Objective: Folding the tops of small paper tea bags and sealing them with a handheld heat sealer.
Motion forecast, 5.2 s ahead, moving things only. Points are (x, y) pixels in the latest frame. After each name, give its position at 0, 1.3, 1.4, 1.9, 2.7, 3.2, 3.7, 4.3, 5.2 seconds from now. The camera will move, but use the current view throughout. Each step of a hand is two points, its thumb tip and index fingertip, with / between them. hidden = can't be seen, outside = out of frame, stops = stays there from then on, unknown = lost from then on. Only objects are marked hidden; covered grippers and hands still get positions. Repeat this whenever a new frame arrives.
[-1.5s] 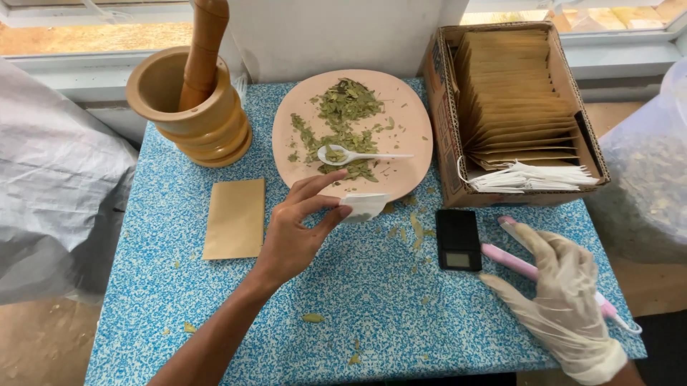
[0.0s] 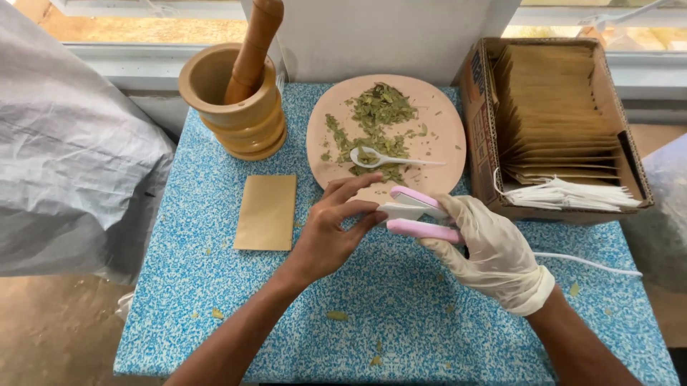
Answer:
white paper tea bag: (395, 212) (413, 224) (413, 223) (413, 224) hidden hidden hidden hidden hidden
pink handheld heat sealer: (432, 218) (440, 231) stops
left hand: (383, 219)/(386, 209) (391, 229)/(397, 218) (392, 230)/(397, 220) stops
right hand: (424, 235)/(438, 195) (419, 243)/(431, 214) (417, 244)/(430, 214) (419, 243)/(431, 214) stops

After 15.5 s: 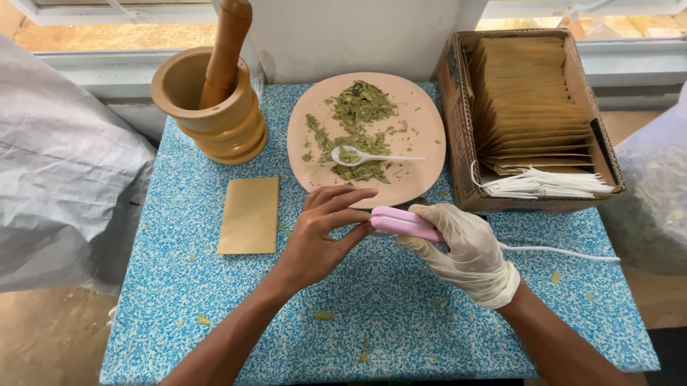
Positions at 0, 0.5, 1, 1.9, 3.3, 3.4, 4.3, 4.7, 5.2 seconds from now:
pink handheld heat sealer: (423, 226) (423, 226) (423, 227) (423, 227) (424, 227) (424, 226) (527, 237) (572, 265) (574, 279)
right hand: (403, 235)/(414, 211) (403, 235)/(414, 211) (404, 235)/(414, 212) (404, 236)/(414, 212) (403, 234)/(413, 211) (404, 234)/(415, 211) (489, 241)/(497, 204) (542, 276)/(554, 253) (513, 268)/(551, 212)

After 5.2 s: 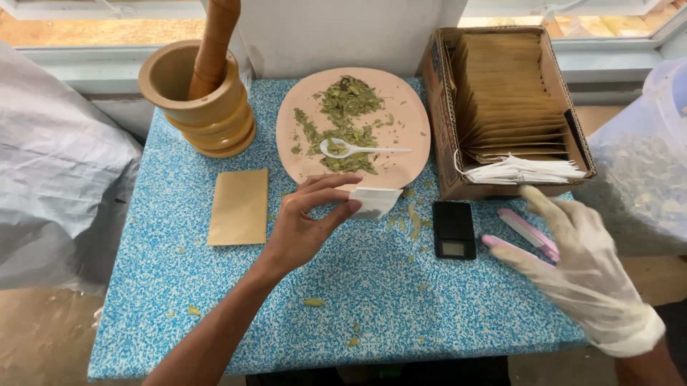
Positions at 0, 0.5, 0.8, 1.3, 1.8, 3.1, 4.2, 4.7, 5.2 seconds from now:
white paper tea bag: (374, 202) (369, 196) (368, 196) (363, 207) (362, 208) (355, 207) (241, 159) (222, 158) (222, 157)
left hand: (357, 209)/(362, 196) (353, 201)/(358, 196) (355, 200)/(358, 195) (360, 218)/(354, 171) (349, 206)/(357, 180) (350, 217)/(357, 210) (248, 163)/(250, 161) (230, 164)/(231, 162) (228, 162)/(228, 160)
right hand: (493, 250)/(527, 195) (342, 202)/(345, 171) (361, 191)/(364, 173) (359, 203)/(360, 196) (355, 208)/(355, 198) (357, 204)/(357, 197) (293, 207)/(296, 195) (260, 188)/(261, 167) (256, 194)/(268, 175)

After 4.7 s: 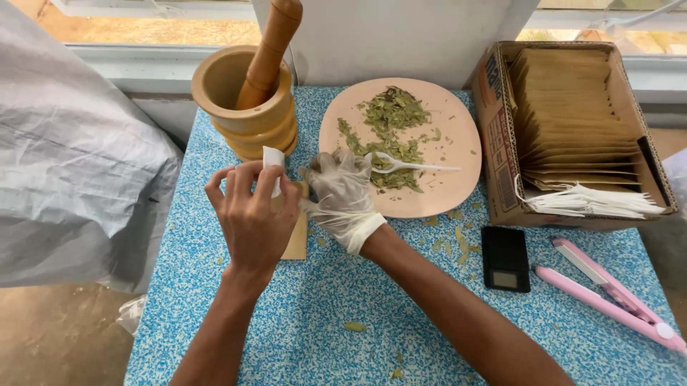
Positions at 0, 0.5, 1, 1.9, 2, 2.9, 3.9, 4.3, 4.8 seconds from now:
white paper tea bag: (273, 168) (272, 168) (271, 168) (363, 214) (373, 221) (366, 223) (382, 230) (409, 211) (400, 221)
brown kraft paper pouch: (283, 221) (284, 219) (285, 218) (406, 262) (404, 267) (406, 258) (414, 276) (435, 259) (431, 262)
left hand: (279, 175)/(281, 173) (278, 173)/(278, 171) (278, 173)/(279, 170) (385, 235)/(376, 223) (390, 241)/(382, 226) (377, 236)/(374, 234) (389, 246)/(392, 238) (407, 226)/(415, 221) (403, 239)/(406, 236)
right hand: (301, 197)/(303, 177) (294, 203)/(307, 183) (296, 180)/(311, 177) (418, 214)/(423, 220) (416, 220)/(419, 223) (418, 234)/(416, 225) (412, 240)/(410, 237) (427, 225)/(426, 222) (422, 235)/(421, 232)

